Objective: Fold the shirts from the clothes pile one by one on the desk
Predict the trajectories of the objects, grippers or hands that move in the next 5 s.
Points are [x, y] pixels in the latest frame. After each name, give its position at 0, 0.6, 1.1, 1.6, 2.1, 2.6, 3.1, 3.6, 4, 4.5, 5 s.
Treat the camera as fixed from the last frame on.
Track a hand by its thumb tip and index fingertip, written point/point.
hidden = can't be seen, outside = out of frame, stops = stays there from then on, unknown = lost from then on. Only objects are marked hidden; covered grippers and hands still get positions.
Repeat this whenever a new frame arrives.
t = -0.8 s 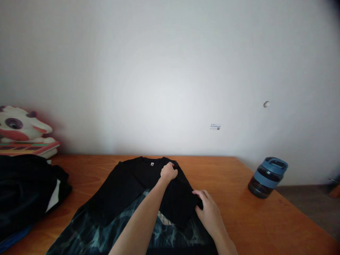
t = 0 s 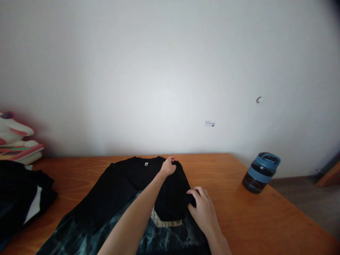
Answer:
black T-shirt with teal patterned band: [135, 211] [133, 217] [132, 219] [135, 219] [135, 223] [137, 224] [132, 224] [133, 219] [133, 216] [135, 222] [135, 227]
left hand: [175, 167]/[176, 159] [157, 187]/[160, 181] [153, 181]/[154, 179] [152, 184]/[155, 179] [149, 186]/[155, 182] [150, 188]/[158, 185] [170, 235]/[177, 223] [169, 246]/[178, 220] [170, 247]/[177, 216] [120, 198]/[124, 185] [121, 197]/[124, 183]
right hand: [194, 203]/[186, 194] [180, 205]/[173, 199] [179, 208]/[174, 207] [172, 207]/[170, 209] [178, 194]/[176, 191] [175, 202]/[176, 187] [181, 198]/[178, 189] [167, 177]/[172, 169] [163, 175]/[171, 167] [153, 206]/[160, 188] [144, 198]/[152, 184]

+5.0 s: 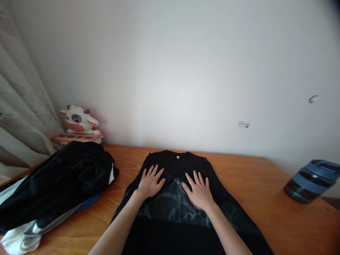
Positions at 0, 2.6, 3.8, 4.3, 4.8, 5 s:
black T-shirt with teal patterned band: [176, 204] [181, 212] [178, 228] [180, 238] [181, 220] [181, 221]
left hand: [164, 179]/[163, 169] [109, 201]/[105, 197] unknown
right hand: [183, 183]/[186, 173] [268, 229]/[254, 216] outside outside [235, 195]/[231, 202] [230, 191]/[230, 197]

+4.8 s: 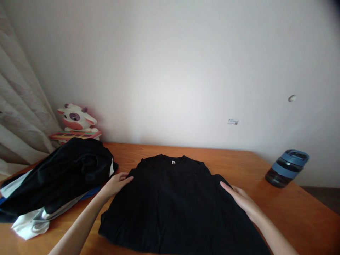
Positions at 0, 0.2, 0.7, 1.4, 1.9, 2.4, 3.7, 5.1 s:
black T-shirt with teal patterned band: [175, 205] [175, 205] [174, 189] [176, 191] [169, 197] [169, 195] [168, 196] [182, 195]
right hand: [221, 181]/[219, 188] [218, 178]/[218, 185] [213, 157]/[210, 158] [224, 191]/[227, 188] [220, 187]/[222, 186] [203, 163]/[207, 168] [193, 169]/[198, 163] [203, 186]/[201, 181]

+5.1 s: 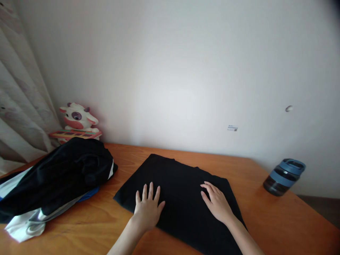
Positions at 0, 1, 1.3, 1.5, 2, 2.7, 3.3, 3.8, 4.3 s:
black T-shirt with teal patterned band: [182, 200] [243, 220] [249, 212] [250, 205] [264, 214] [256, 203] [241, 189] stops
black T-shirt with red 'Remain free' logo: [64, 174] [64, 174] [64, 174] [64, 174] [64, 174] [64, 174] [64, 174] [64, 174] [73, 177]
left hand: [163, 201]/[160, 187] [203, 203]/[203, 192] [213, 198]/[213, 189] [232, 213]/[223, 197] [239, 213]/[232, 200] [233, 186]/[225, 175] [240, 248]/[243, 233] [159, 212]/[167, 207] [81, 158]/[76, 148]
right hand: [203, 191]/[201, 186] [252, 235]/[256, 228] [251, 227]/[255, 214] [252, 216]/[256, 206] [264, 225]/[271, 216] [257, 211]/[261, 204] [260, 212]/[256, 210] [184, 196]/[181, 198] [165, 201]/[164, 200]

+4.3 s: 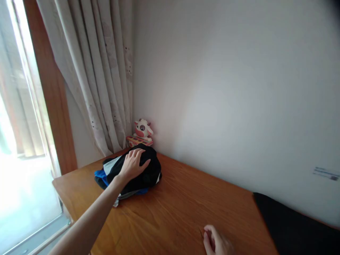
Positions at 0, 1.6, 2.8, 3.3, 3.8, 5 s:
black T-shirt with red 'Remain free' logo: [137, 171] [207, 213] [211, 219] [214, 217] [214, 214] [214, 222]
left hand: [147, 160]/[145, 151] [199, 240]/[216, 230] [175, 176]/[176, 172] [187, 194]/[185, 188] [198, 209]/[195, 211] [209, 202]/[214, 196]

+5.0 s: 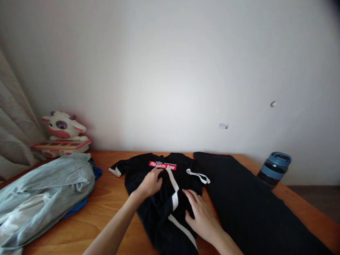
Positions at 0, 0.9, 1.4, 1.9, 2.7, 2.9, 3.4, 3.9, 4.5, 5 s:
black T-shirt with teal patterned band: [244, 204] [244, 204] [244, 204] [244, 204] [244, 204] [244, 204] [249, 202] [258, 190] [267, 193] [275, 196]
black T-shirt with red 'Remain free' logo: [165, 195] [160, 198] [158, 181] [160, 168] [159, 188] stops
blue water bottle: [274, 169] [274, 169] [274, 169] [274, 169] [274, 169] [274, 169] [274, 169] [273, 167] [303, 177] [271, 163]
left hand: [159, 180]/[163, 172] [119, 182]/[116, 183] unknown
right hand: [191, 213]/[182, 191] [187, 213]/[197, 223] [192, 187]/[193, 183] [211, 167]/[207, 157] [205, 184]/[205, 185] [212, 180]/[213, 175] [231, 189]/[234, 182] [262, 173]/[280, 179] [285, 183]/[315, 190] [282, 196]/[280, 193]

